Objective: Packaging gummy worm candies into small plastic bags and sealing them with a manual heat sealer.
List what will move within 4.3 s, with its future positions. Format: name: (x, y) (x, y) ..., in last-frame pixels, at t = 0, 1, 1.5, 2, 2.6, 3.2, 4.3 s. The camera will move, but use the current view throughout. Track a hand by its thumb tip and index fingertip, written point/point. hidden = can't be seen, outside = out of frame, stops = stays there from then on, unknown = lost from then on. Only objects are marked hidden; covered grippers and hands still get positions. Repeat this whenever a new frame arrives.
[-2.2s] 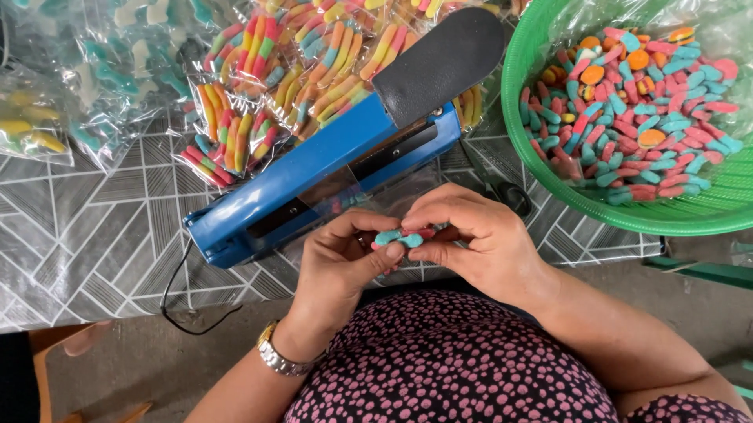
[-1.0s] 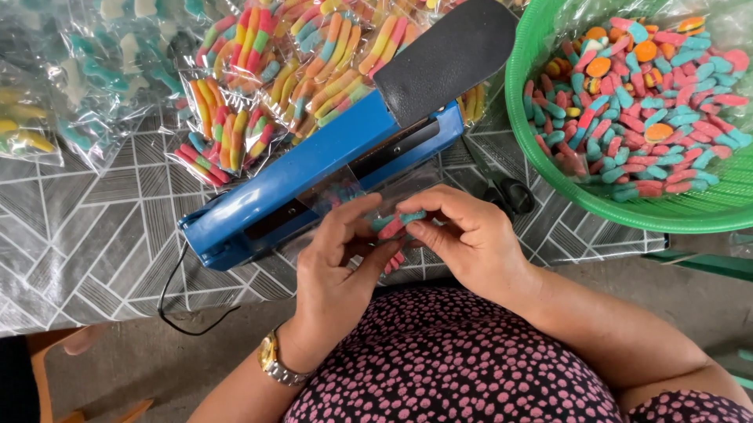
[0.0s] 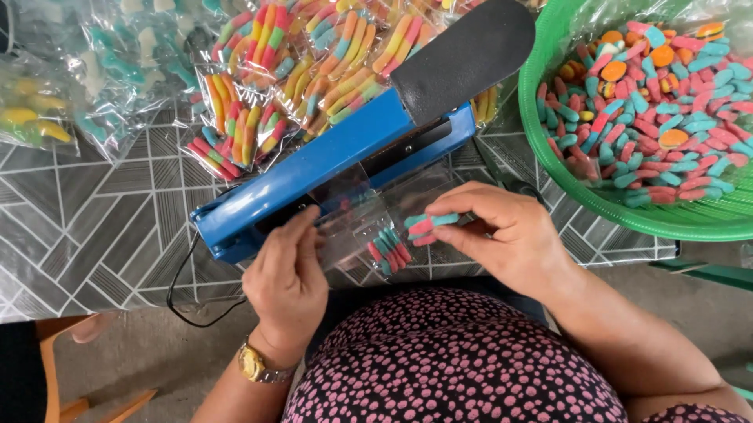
bunch of pink and blue gummy worms: (428, 227) (502, 217) (464, 198) (455, 210) (447, 213) (427, 215) (420, 201)
long clear plastic candy bag: (368, 224) (415, 237) (418, 225) (414, 234) (420, 233) (414, 238) (412, 233)
left hand: (306, 229)/(319, 212) (397, 222)/(399, 224) (401, 226)/(406, 216) (408, 238)/(418, 219) (407, 234)/(411, 214) (416, 236)/(420, 197) (425, 230)/(394, 170)
right hand: (438, 227)/(428, 211) (514, 233)/(525, 198) (479, 212)/(483, 185) (474, 216)/(468, 194) (461, 226)/(446, 192) (435, 221)/(416, 193) (437, 203)/(431, 157)

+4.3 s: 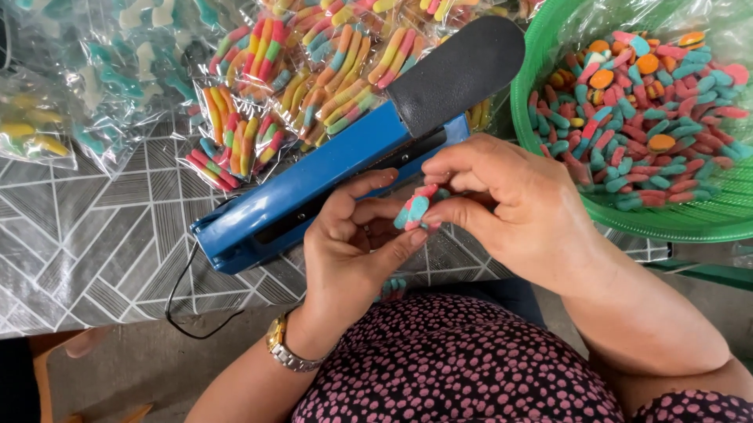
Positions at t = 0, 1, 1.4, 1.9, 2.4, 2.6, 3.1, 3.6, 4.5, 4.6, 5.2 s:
bunch of pink and blue gummy worms: (419, 209) (425, 211) (422, 213) (419, 218) (419, 224) (416, 224) (410, 221) (413, 230) (403, 237) (400, 237) (408, 247)
long clear plastic candy bag: (412, 240) (414, 242) (414, 241) (414, 242) (413, 246) (412, 246) (410, 245) (414, 246) (411, 250) (405, 251) (403, 260)
left hand: (425, 237)/(393, 179) (426, 245)/(396, 178) (425, 243)/(394, 178) (424, 244)/(395, 181) (427, 245)/(397, 178) (425, 246)/(392, 178) (428, 240)/(389, 166) (426, 245)/(385, 158) (428, 268)/(388, 169) (422, 259)/(393, 183) (422, 269)/(424, 247)
right hand: (435, 210)/(429, 166) (434, 192)/(432, 179) (426, 202)/(430, 182) (434, 211)/(409, 184) (437, 217)/(417, 193) (439, 224)/(423, 209) (422, 219)/(410, 200) (443, 214)/(406, 219) (414, 235)/(403, 222) (404, 245)/(402, 227) (433, 228)/(424, 238)

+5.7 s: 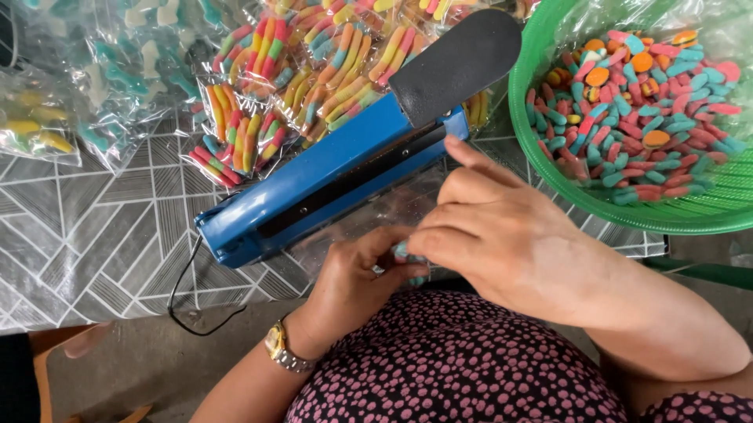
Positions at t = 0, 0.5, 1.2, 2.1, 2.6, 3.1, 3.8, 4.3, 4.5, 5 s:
bunch of pink and blue gummy worms: (406, 251) (391, 263) (384, 236) (341, 216) (348, 209) (345, 210) (352, 213) stops
long clear plastic candy bag: (406, 263) (386, 272) (382, 245) (356, 233) (359, 227) (358, 227) (363, 229) (364, 234) stops
blue heat sealer with black handle: (346, 169) (346, 169) (346, 169) (346, 169) (346, 169) (347, 178) (349, 186) stops
left hand: (425, 274)/(424, 235) (420, 282)/(419, 253) (377, 239)/(379, 222) (366, 225)/(366, 236) (363, 220)/(364, 237) (364, 225)/(377, 225) (366, 226)/(378, 220) (385, 260)/(355, 268) (381, 252)/(383, 250) (373, 243)/(385, 237)
right hand: (424, 244)/(412, 244) (408, 263)/(408, 261) (400, 221)/(384, 212) (363, 253)/(329, 185) (353, 234)/(353, 203) unknown

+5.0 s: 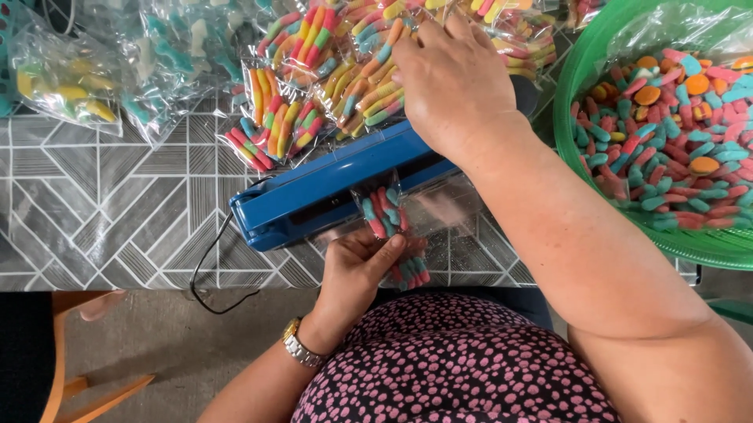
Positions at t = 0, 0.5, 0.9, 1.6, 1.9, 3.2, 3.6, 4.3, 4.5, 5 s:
right hand: (398, 73)/(399, 52) (404, 68)/(397, 22) (401, 71)/(395, 25) (402, 72)/(395, 24) (410, 69)/(399, 21) (443, 203)/(431, 197) (409, 205)/(387, 169) (425, 188)/(394, 168) (446, 153)/(437, 170) (390, 155)/(385, 143)

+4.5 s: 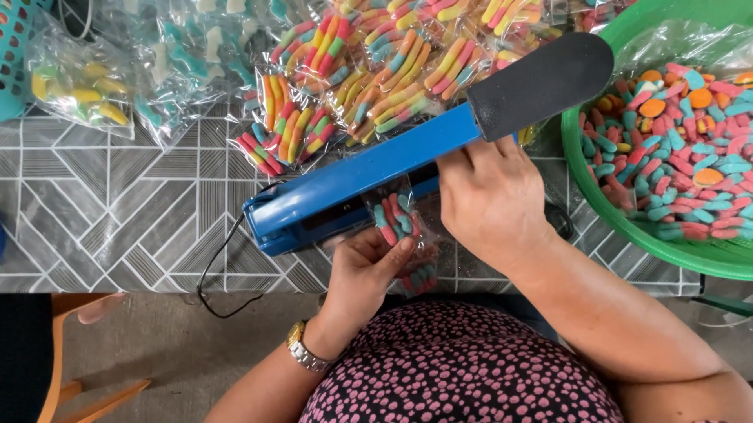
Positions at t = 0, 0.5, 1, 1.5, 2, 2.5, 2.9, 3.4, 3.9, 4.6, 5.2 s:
bunch of pink and blue gummy worms: (394, 219) (396, 217) (410, 229) (430, 250) (392, 217) stops
long clear plastic candy bag: (404, 237) (406, 235) (415, 237) (435, 249) (403, 238) stops
left hand: (411, 244)/(419, 236) (420, 233)/(413, 250) (436, 248)/(432, 252) (445, 278)/(452, 270) (412, 242)/(422, 235) (410, 240)/(419, 239) (409, 240)/(415, 245) (409, 243)/(415, 249) (406, 240)/(411, 246) (415, 248)/(417, 246) (408, 238)/(414, 246)
right hand: (460, 159)/(450, 176) (404, 161)/(399, 149) (436, 187)/(421, 183) (447, 211)/(477, 164) (500, 208)/(490, 193) (415, 46)/outside (423, 60)/(451, 29) (429, 69)/(438, 48) (429, 70)/(434, 46) (433, 66)/(446, 59) (463, 20)/(474, 41)

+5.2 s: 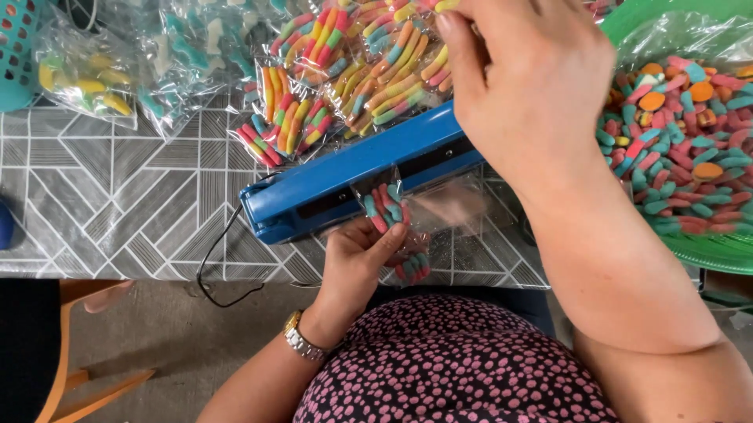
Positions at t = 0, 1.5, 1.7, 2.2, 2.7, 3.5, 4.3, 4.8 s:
bunch of pink and blue gummy worms: (385, 207) (387, 210) (387, 210) (387, 207) (422, 243) (426, 241) (431, 219) (466, 229)
long clear plastic candy bag: (395, 227) (398, 229) (397, 229) (397, 227) (424, 242) (421, 256) (430, 242) (453, 260)
black-handled scissors: (537, 209) (537, 209) (537, 209) (537, 209) (537, 209) (537, 209) (568, 249) (530, 309)
left hand: (403, 229)/(409, 237) (403, 232)/(408, 235) (406, 228)/(405, 240) (413, 221)/(400, 256) (446, 265)/(440, 269) (420, 263)/(427, 250) (431, 267)/(445, 209) (455, 281)/(488, 213)
right hand: (455, 8)/(466, 29) (434, 189)/(402, 160) (426, 152)/(435, 161) (394, 170)/(396, 170) (428, 223)/(439, 159) (582, 189)/(576, 174) (568, 273)/(568, 235) (539, 345)/(504, 292)

